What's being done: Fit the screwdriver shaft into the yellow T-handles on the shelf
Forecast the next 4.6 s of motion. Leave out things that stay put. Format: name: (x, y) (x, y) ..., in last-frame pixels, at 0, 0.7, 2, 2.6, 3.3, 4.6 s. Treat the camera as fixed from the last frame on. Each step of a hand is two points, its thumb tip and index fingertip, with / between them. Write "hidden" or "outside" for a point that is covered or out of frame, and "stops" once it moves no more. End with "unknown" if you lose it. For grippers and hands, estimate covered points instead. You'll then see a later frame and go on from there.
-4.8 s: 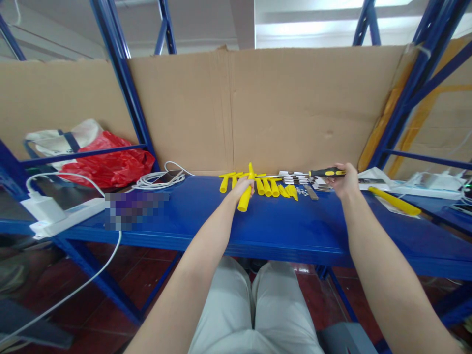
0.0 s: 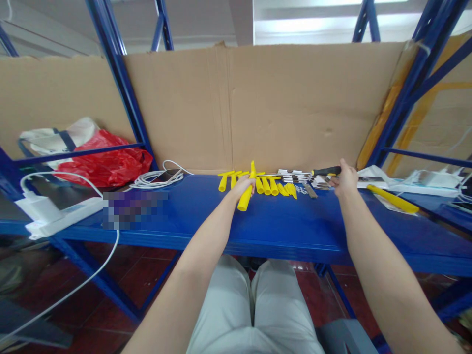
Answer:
yellow plastic T-handle: (248, 190) (249, 190) (249, 190) (250, 190) (248, 191) (257, 195)
black and yellow screwdriver: (309, 173) (312, 173) (311, 174) (311, 176) (312, 179) (272, 197)
left hand: (256, 186)/(253, 181) (257, 187)/(255, 181) (255, 187)/(256, 181) (256, 187)/(257, 181) (255, 187)/(256, 181) (264, 192)/(269, 184)

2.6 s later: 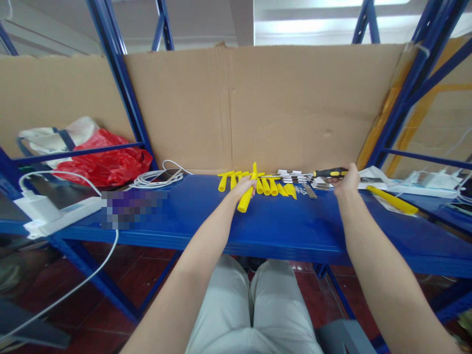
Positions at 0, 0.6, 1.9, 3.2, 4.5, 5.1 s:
yellow plastic T-handle: (249, 191) (248, 191) (256, 195) (264, 199) (264, 196) (270, 192)
black and yellow screwdriver: (311, 177) (311, 179) (265, 197) stops
left hand: (255, 188)/(257, 181) (255, 187)/(256, 182) (263, 193)/(268, 184) (271, 197)/(278, 188) (270, 196)/(272, 181) (279, 187)/(278, 184)

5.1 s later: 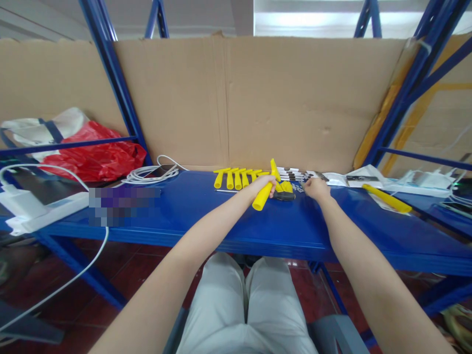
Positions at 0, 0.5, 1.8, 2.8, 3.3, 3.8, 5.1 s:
yellow plastic T-handle: (267, 189) (291, 182) (248, 188) stops
left hand: (276, 184)/(275, 182) (301, 179)/(305, 178) (253, 180)/(246, 167) stops
right hand: (304, 185)/(303, 187) (307, 183)/(306, 184) (296, 190)/(289, 190) (286, 188)/(286, 186) (288, 186)/(286, 187) unknown

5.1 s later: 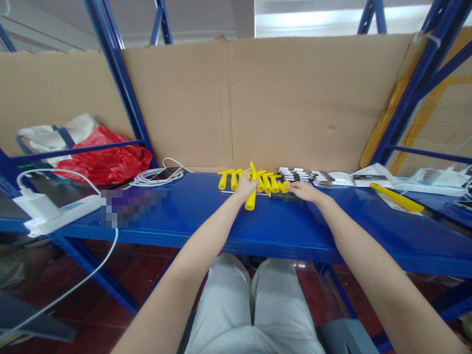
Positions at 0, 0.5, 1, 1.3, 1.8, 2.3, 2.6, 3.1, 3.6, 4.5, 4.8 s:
black and yellow screwdriver: (268, 195) (269, 195) (288, 174) (300, 170) (316, 169) (316, 168) (314, 168) stops
left hand: (258, 182)/(252, 167) (259, 181)/(253, 168) (255, 181)/(248, 166) (254, 181)/(246, 166) (255, 185)/(249, 171) (256, 185)/(252, 170) (257, 186)/(253, 170) (258, 185)/(252, 170) (265, 179)/(257, 170) stops
right hand: (287, 186)/(283, 190) (287, 200)/(283, 199) (308, 173)/(302, 164) (321, 165)/(316, 157) (339, 160)/(336, 155) (334, 166)/(337, 159) (334, 169)/(334, 163) (330, 171)/(330, 165) (331, 173)/(332, 166) stops

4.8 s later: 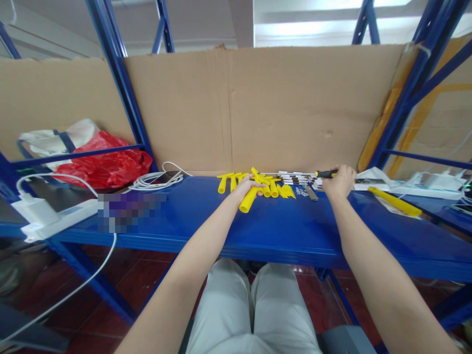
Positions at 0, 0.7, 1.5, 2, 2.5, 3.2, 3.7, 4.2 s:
left hand: (266, 182)/(257, 174) (266, 182)/(258, 174) (261, 187)/(257, 174) (255, 187)/(252, 171) (258, 188)/(254, 175) (256, 188)/(252, 171) stops
right hand: (329, 179)/(331, 172) (329, 179)/(331, 172) (330, 179)/(333, 172) (329, 169)/(335, 158) (344, 162)/(343, 152) unknown

